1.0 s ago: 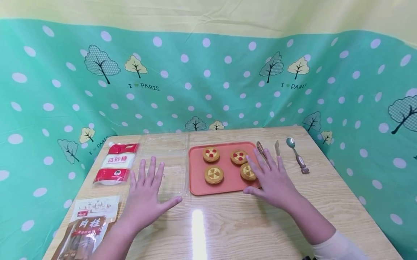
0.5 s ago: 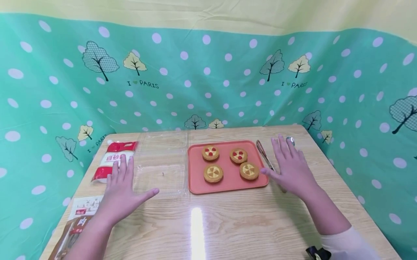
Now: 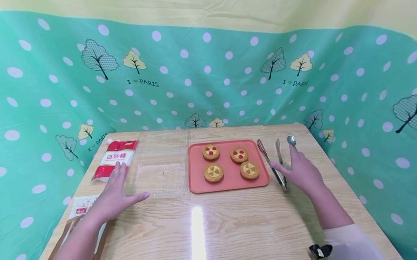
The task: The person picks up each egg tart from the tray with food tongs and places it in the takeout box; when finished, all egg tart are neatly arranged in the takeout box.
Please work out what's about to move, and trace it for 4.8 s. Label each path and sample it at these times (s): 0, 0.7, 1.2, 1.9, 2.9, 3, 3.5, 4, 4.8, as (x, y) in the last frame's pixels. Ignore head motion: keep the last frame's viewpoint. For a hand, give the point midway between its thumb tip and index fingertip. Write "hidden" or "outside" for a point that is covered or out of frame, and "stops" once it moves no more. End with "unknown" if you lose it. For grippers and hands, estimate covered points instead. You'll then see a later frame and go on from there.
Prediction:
metal food tongs: (274, 163) (274, 163) (274, 162) (278, 154) (279, 153) (279, 156) (275, 170) (272, 174) (269, 173)
right hand: (281, 153) (279, 171) (278, 169) (286, 166) (286, 164) (285, 167) (281, 180) (278, 184) (273, 183)

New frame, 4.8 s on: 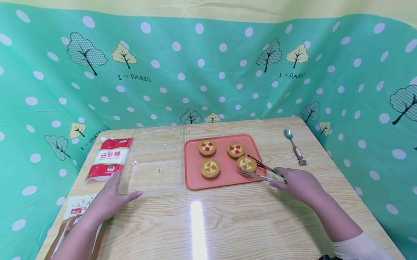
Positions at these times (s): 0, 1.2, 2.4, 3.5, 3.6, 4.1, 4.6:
metal food tongs: (265, 172) (254, 161) (192, 155) (157, 166) (156, 166) (152, 167) (150, 169)
egg tart with yellow topping: (247, 165) (235, 153) (174, 152) (144, 167) (143, 167) (139, 167) (138, 168)
right hand: (270, 178) (261, 167) (199, 159) (166, 172) (165, 173) (160, 174) (157, 175)

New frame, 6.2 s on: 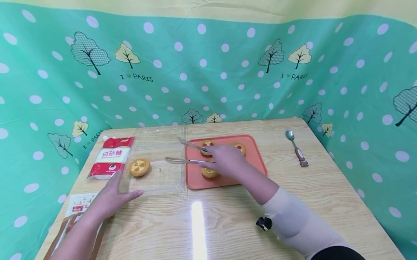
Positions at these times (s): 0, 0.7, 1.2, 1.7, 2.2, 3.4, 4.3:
metal food tongs: (192, 154) (221, 164) (229, 172) (227, 174) (225, 173) (225, 171) (204, 162)
egg tart with yellow topping: (209, 171) (209, 171) (209, 171) (209, 171) (209, 171) (210, 166) (188, 157)
right hand: (198, 159) (229, 170) (238, 179) (236, 182) (231, 180) (231, 178) (212, 167)

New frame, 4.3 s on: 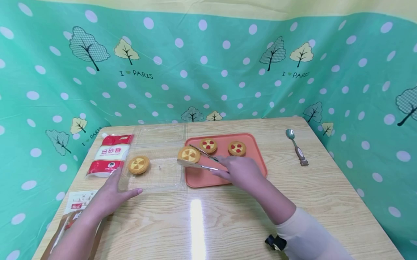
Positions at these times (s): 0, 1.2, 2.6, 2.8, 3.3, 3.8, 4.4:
metal food tongs: (204, 160) (170, 174) (165, 178) (165, 179) (166, 175) stops
egg tart with yellow topping: (189, 156) (157, 174) (150, 179) stops
right hand: (212, 166) (178, 177) (172, 183) (172, 183) (176, 178) (181, 180) (178, 181)

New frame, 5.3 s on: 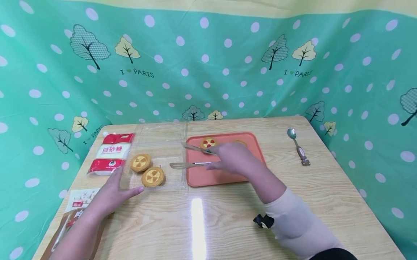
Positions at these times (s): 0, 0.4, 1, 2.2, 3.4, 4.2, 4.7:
metal food tongs: (197, 157) (221, 148) (247, 150) (254, 155) (251, 152) (234, 144) (211, 145)
egg tart with red topping: (240, 144) (240, 144) (240, 144) (240, 144) (235, 146) (216, 138) (194, 140)
right hand: (204, 160) (227, 154) (254, 156) (260, 161) (258, 159) (240, 153) (217, 150)

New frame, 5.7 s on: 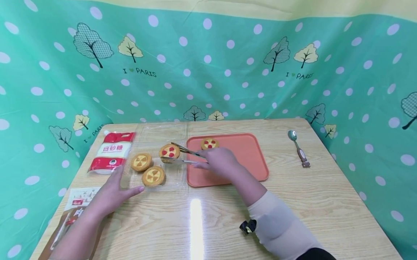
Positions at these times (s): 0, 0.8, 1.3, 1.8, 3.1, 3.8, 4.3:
metal food tongs: (186, 155) (179, 159) (175, 161) (175, 161) (202, 140) (222, 144) (225, 150)
egg tart with red topping: (169, 153) (164, 156) (160, 158) stops
right hand: (192, 161) (185, 163) (182, 165) (181, 165) (208, 146) (228, 150) (229, 155)

